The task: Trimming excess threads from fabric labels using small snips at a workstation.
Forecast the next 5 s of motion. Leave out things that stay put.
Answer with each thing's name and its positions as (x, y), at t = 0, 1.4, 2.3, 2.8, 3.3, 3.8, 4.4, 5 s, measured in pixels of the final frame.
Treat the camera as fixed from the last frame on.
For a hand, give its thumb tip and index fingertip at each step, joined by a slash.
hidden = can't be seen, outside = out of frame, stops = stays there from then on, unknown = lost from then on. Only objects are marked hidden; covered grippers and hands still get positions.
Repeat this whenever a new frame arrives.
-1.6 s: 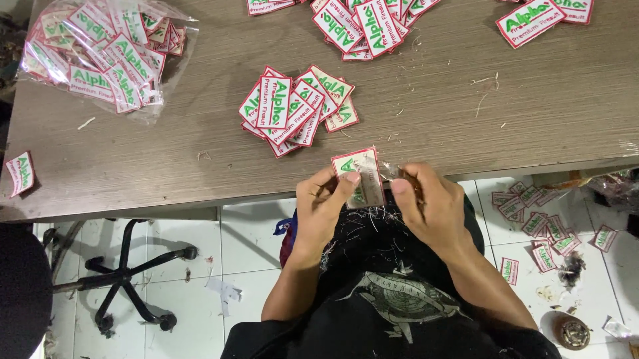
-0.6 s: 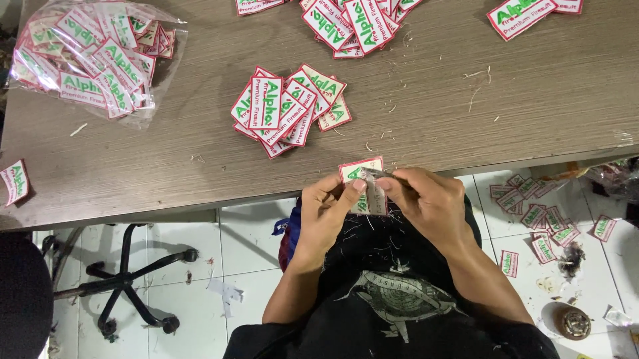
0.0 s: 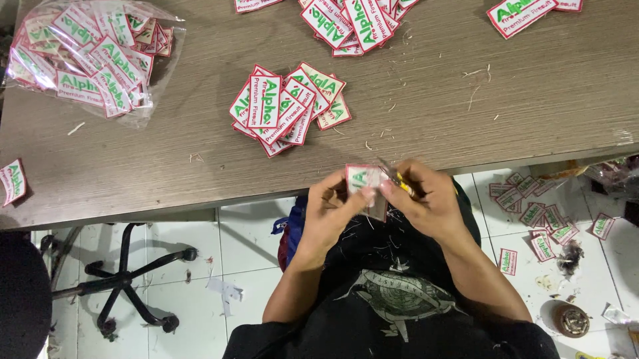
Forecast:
yellow-handled thread snips: (397, 178) (404, 173) (404, 164) (389, 167) (387, 168) (409, 167) (407, 152) (382, 187)
red-bordered Alpha fabric label: (365, 189) (364, 184) (363, 159) (358, 154) (361, 159) (363, 167) (359, 156) (366, 185)
left hand: (386, 191)/(379, 178) (373, 177)/(371, 180) (349, 169)/(352, 155) (344, 168)/(348, 147) (347, 173)/(353, 158) (347, 176)/(342, 167) (346, 170)/(341, 158) (351, 188)/(354, 182)
right hand: (383, 183)/(388, 188) (393, 178)/(403, 175) (396, 172)/(410, 158) (383, 176)/(396, 161) (385, 169)/(395, 161) (386, 164)/(395, 175) (409, 159)/(400, 154) (371, 191)/(387, 180)

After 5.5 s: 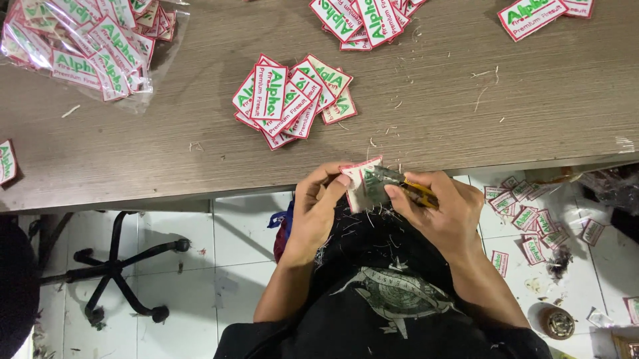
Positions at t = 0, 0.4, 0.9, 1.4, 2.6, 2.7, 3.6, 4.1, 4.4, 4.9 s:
yellow-handled thread snips: (404, 183) (404, 186) (412, 192) (475, 151) (401, 159) (399, 143) (434, 111) (417, 137) (435, 138) (448, 138)
red-bordered Alpha fabric label: (365, 184) (363, 198) (363, 204) (370, 201) (374, 181) (374, 161) (378, 68) stops
red-bordered Alpha fabric label: (269, 93) (269, 93) (269, 93) (269, 93) (269, 93) (269, 93) (274, 89) (375, 139) (386, 138) (398, 137)
left hand: (346, 173)/(355, 166) (351, 180)/(361, 166) (349, 183)/(355, 156) (356, 187)/(366, 169) (335, 167)/(343, 159) (325, 158)/(322, 141) (268, 104)/(254, 89) (352, 152)/(353, 156) (304, 137)/(316, 133) (282, 150)/(321, 180)
right hand: (392, 186)/(410, 176) (387, 187)/(405, 176) (398, 189)/(412, 183) (444, 150)/(435, 169) (369, 179)/(379, 169) (373, 156)/(383, 162) (420, 104)/(397, 115) (386, 139)/(387, 160) (398, 134)/(403, 159) (410, 134)/(419, 160)

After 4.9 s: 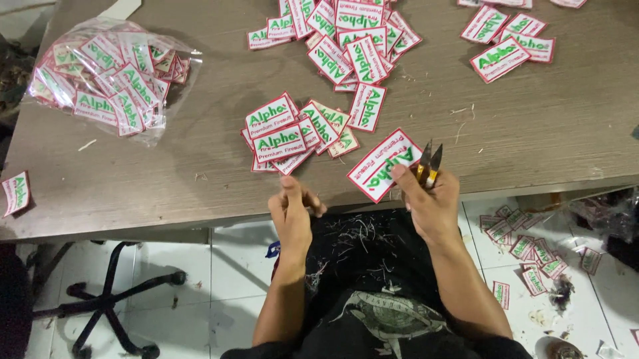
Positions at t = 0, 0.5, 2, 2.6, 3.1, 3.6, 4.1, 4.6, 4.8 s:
yellow-handled thread snips: (429, 167) (419, 178) (385, 202) (404, 204) (405, 195) (410, 191) (393, 205) stops
red-bordered Alpha fabric label: (385, 166) (378, 190) (364, 194) (374, 212) (369, 193) (362, 185) (363, 188) stops
left hand: (282, 178)/(318, 205) (344, 189)/(344, 180) (343, 199)/(346, 194) (356, 207)/(359, 204) (380, 235)/(376, 220) (363, 207)/(366, 200) (358, 207)/(363, 202) (360, 207)/(363, 211) (360, 210)/(360, 215)
right hand: (396, 163)/(405, 186) (429, 179)/(422, 174) (371, 203)/(387, 193) (374, 200)/(389, 191) (386, 188)/(390, 200) (406, 200)/(405, 186) (383, 205)/(396, 195) (383, 208)/(394, 201) (379, 210)/(388, 200)

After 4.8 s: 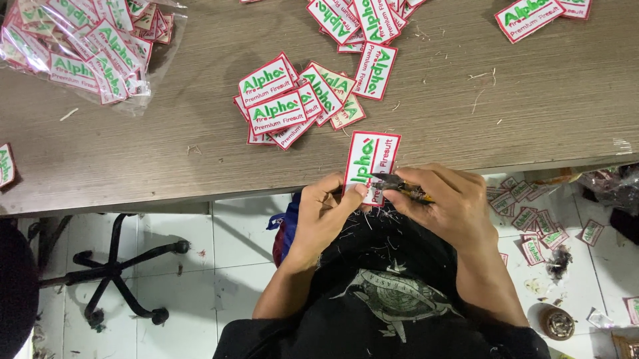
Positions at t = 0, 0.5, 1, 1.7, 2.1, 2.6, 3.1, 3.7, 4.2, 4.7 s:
yellow-handled thread snips: (400, 185) (397, 187) (389, 186) (428, 159) (421, 168) (396, 185) (392, 182) (380, 185) (398, 178) (404, 176)
left hand: (365, 187)/(365, 193) (364, 184)/(366, 189) (362, 184)/(363, 188) (366, 189)/(367, 191) (305, 158)/(339, 142) (361, 184)/(365, 183) (365, 189)/(368, 187) (366, 194)/(372, 189) (363, 188)/(368, 182) (370, 182)/(368, 168)
right hand: (387, 188)/(397, 177) (389, 191)/(397, 179) (387, 187)/(395, 185) (403, 165)/(400, 164) (391, 165)/(394, 183) (386, 189)/(402, 178) (382, 185)/(400, 181) (387, 176)/(380, 172) (387, 182)/(404, 177) (389, 180)/(413, 178)

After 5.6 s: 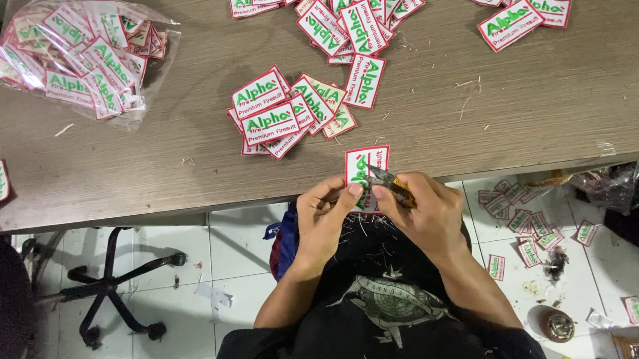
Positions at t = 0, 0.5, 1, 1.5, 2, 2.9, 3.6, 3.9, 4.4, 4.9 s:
yellow-handled thread snips: (392, 184) (380, 182) (382, 184) (412, 173) (403, 178) (399, 178) (395, 184) (403, 183) (404, 186) (408, 181)
red-bordered Alpha fabric label: (366, 178) (362, 179) (368, 185) (377, 195) (365, 195) (357, 195) (355, 196) (352, 197) (361, 200) (361, 192)
left hand: (364, 185)/(362, 176) (363, 182)/(361, 173) (366, 183)/(363, 176) (373, 194)/(370, 189) (363, 191)/(361, 171) (363, 188)/(355, 162) (364, 184)/(353, 158) (359, 188)/(346, 163) (383, 206)/(365, 175) (359, 186)/(360, 191)
right hand: (376, 188)/(398, 186) (374, 188)/(390, 194) (378, 187)/(393, 199) (393, 175)/(395, 181) (393, 186)/(407, 169) (387, 182)/(403, 172) (389, 184)/(401, 177) (389, 190)/(403, 176) (384, 182)/(392, 197) (400, 182)/(403, 178)

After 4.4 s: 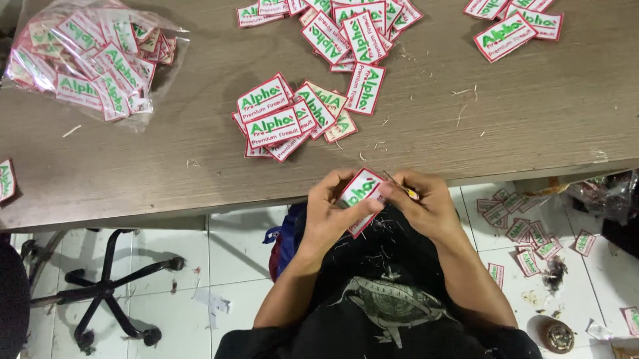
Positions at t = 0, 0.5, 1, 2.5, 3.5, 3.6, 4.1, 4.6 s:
yellow-handled thread snips: (403, 187) (406, 182) (391, 181) (429, 167) (403, 181) (404, 179) (385, 184) (373, 182)
red-bordered Alpha fabric label: (361, 200) (361, 192) (363, 192) (385, 184) (345, 180) (345, 183) (326, 177) (329, 179)
left hand: (383, 206)/(365, 176) (359, 186)/(360, 191) (364, 188)/(367, 191) (383, 207)/(384, 204) (374, 191)/(358, 170) (367, 183)/(353, 181) (343, 168)/(329, 167) (343, 171)/(326, 174)
right hand: (384, 183)/(391, 198) (399, 183)/(402, 180) (385, 186)/(403, 186) (399, 158)/(404, 179) (375, 177)/(384, 191) (381, 174)/(382, 186) (395, 183)/(381, 191) (376, 184)/(369, 196)

